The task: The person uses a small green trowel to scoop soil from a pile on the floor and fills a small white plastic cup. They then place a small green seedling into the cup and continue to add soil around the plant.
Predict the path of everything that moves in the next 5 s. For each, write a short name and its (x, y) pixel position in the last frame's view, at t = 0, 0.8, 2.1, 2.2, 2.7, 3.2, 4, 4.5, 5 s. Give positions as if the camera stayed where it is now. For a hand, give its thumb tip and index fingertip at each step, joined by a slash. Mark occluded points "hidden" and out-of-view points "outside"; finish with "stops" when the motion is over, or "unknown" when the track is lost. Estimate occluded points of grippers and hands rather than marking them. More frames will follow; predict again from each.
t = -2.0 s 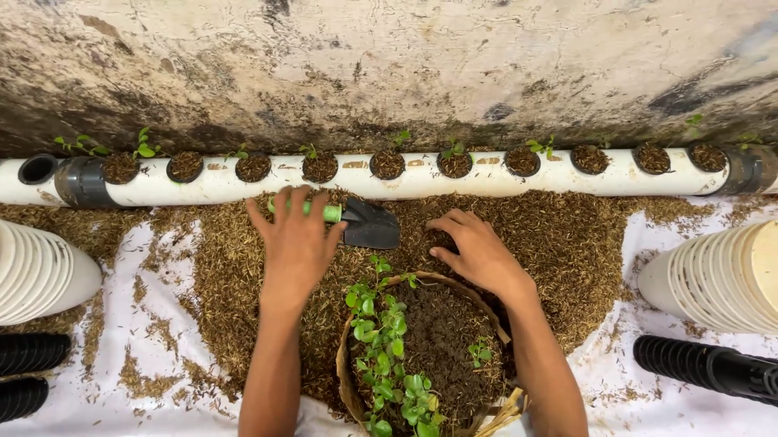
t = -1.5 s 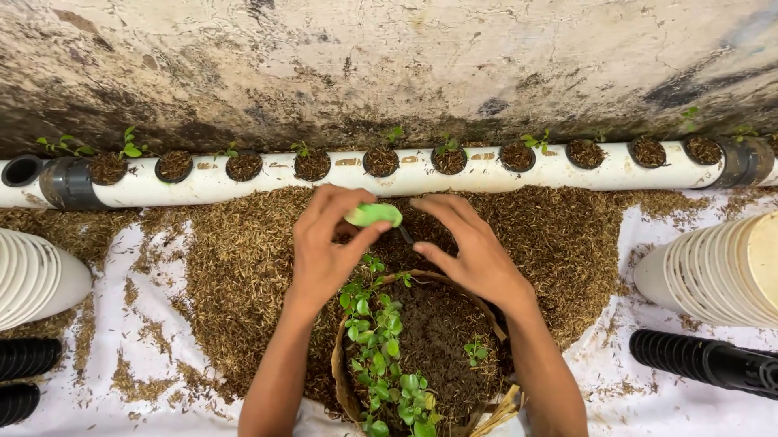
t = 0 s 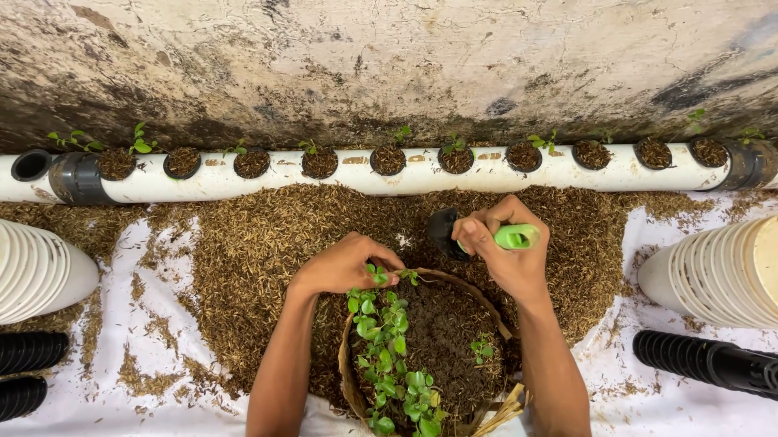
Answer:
trowel with green handle and black blade: (474, 235) (443, 241) (461, 254) (483, 249) (467, 255) (514, 254) (461, 245) (524, 253) (432, 262)
right hand: (469, 223)/(492, 239) (446, 245)/(466, 251) (480, 230)/(497, 273) (507, 237)/(510, 278) (494, 224)/(506, 263) (544, 257)/(537, 290) (471, 240)/(488, 269) (544, 262)/(538, 292) (445, 283)/(454, 296)

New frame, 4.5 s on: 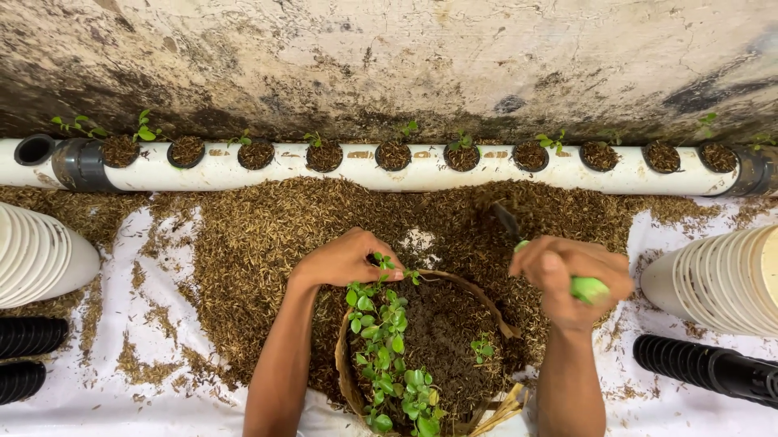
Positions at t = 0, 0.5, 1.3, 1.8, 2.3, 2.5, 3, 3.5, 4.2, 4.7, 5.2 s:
trowel with green handle and black blade: (530, 251) (437, 257) (497, 247) (609, 256) (497, 257) (502, 264) (642, 232) (615, 199) (566, 192) (476, 207) (487, 222)
left hand: (391, 279)/(400, 277) (392, 278)/(402, 276) (383, 282)/(403, 275) (398, 273)/(411, 269) (387, 269)/(416, 265) (391, 271)/(412, 268) stops
right hand: (550, 260)/(543, 291) (450, 280)/(458, 293) (509, 246)/(509, 277) (761, 268)/(705, 292) (540, 214)/(542, 260) (539, 253)/(535, 293) outside/(755, 259) (690, 184)/(722, 197) (605, 179)/(647, 187) (510, 194)/(552, 187) (511, 223)/(539, 226)

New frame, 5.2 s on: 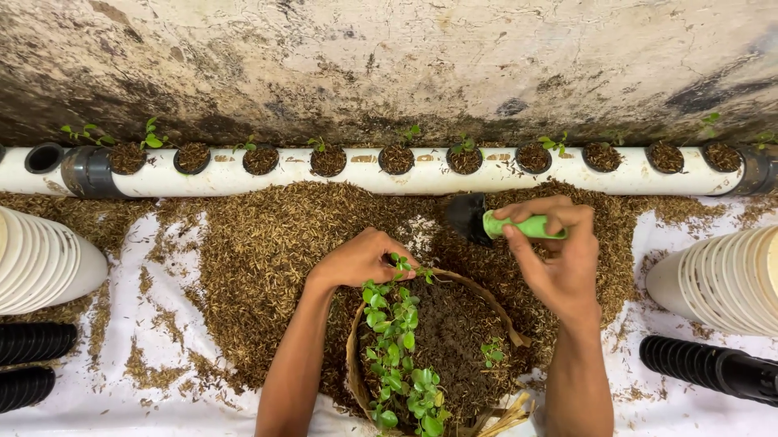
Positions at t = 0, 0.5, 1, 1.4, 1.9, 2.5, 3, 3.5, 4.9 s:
trowel with green handle and black blade: (490, 223) (507, 213) stops
small white plastic cup: (766, 277) (766, 277) (766, 277) (766, 277) (766, 277) outside outside (710, 169) (418, 221)
left hand: (400, 276)/(413, 272) (396, 274)/(411, 271) (399, 277)/(413, 274) (404, 276)/(418, 270) (401, 277)/(416, 272) (406, 278)/(420, 274) (404, 276)/(419, 272) (407, 278)/(419, 270) (375, 214)/(379, 195)
right hand: (514, 224)/(542, 227) (538, 205)/(575, 200) (550, 211)/(576, 200) (664, 223)/(671, 217) (768, 276)/outside (774, 289)/(774, 294) outside (644, 213)/(671, 209) (540, 228)/(529, 201)

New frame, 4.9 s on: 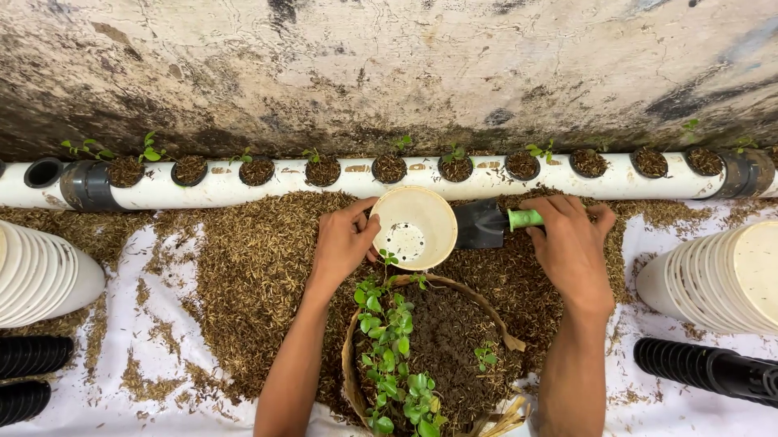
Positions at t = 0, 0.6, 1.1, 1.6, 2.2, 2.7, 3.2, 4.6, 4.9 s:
trowel with green handle and black blade: (507, 221) (565, 213) (563, 215) (572, 210) (617, 199) (582, 204) (572, 202) (533, 201) (558, 190)
small white plastic cup: (413, 228) (423, 231) (429, 233) stops
left hand: (372, 222)/(376, 204) (387, 226)/(388, 200) (398, 230)/(412, 184) (394, 223)/(406, 190) (392, 224)/(406, 190) (394, 226)/(408, 190) (397, 224)/(409, 190) (400, 212)/(410, 191) (401, 211)/(411, 191)
right hand: (533, 232)/(521, 207) (593, 228)/(608, 211) (579, 240)/(611, 222) (596, 230)/(623, 205) (674, 190)/(741, 197) (632, 190)/(675, 187) (620, 179)/(662, 178) (574, 182)/(628, 172) (594, 178)/(652, 197)

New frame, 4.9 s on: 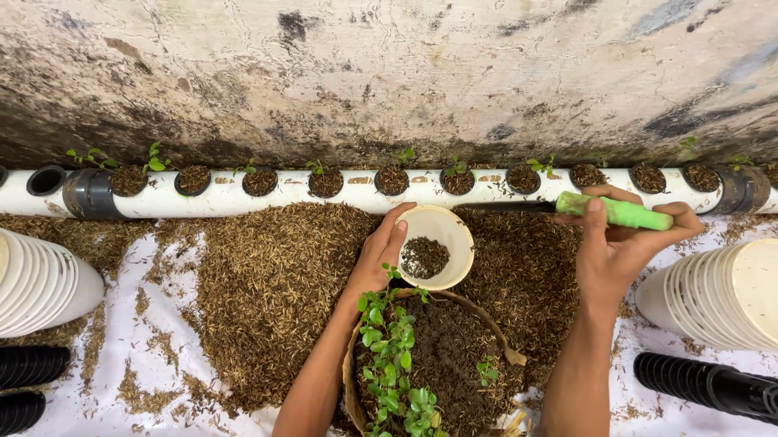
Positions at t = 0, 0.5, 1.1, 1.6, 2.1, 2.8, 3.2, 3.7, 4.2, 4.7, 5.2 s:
trowel with green handle and black blade: (558, 205) (547, 209) (543, 216) (555, 221) (567, 219) (601, 222) (575, 218) (542, 218) (538, 225) (569, 223) (462, 245)
right hand: (593, 194)/(650, 215) (575, 195)/(632, 209) (573, 197)/(619, 190) (584, 193)/(633, 195) (604, 191)/(656, 201) (666, 204)/(719, 236) (627, 193)/(665, 219) (578, 190)/(617, 195) (561, 188)/(610, 195) (611, 186)/(659, 206) (474, 233)/(512, 235)

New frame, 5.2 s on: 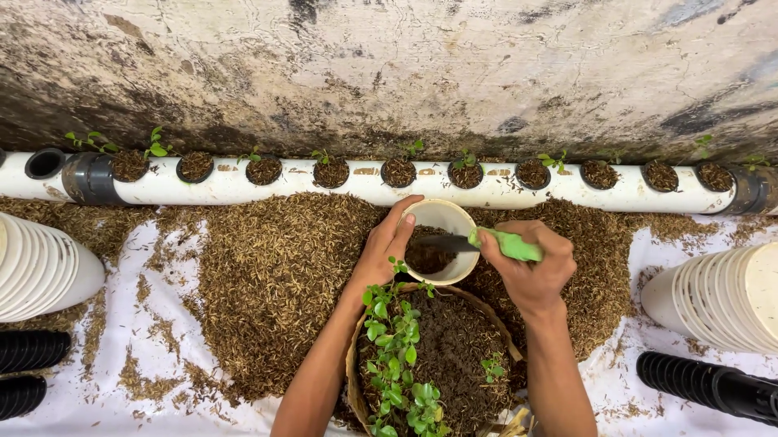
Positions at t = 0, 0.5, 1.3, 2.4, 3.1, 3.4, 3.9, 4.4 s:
trowel with green handle and black blade: (472, 240) (546, 227) (546, 216) (534, 213) (509, 242) (541, 201) (539, 199) (468, 229)
right hand: (485, 229)/(525, 233) (618, 206)/(654, 245) (587, 193)/(620, 205) (581, 187)/(620, 192) (526, 259)/(526, 215) (544, 213)/(528, 201) (543, 189)/(532, 196) (484, 226)/(483, 223)

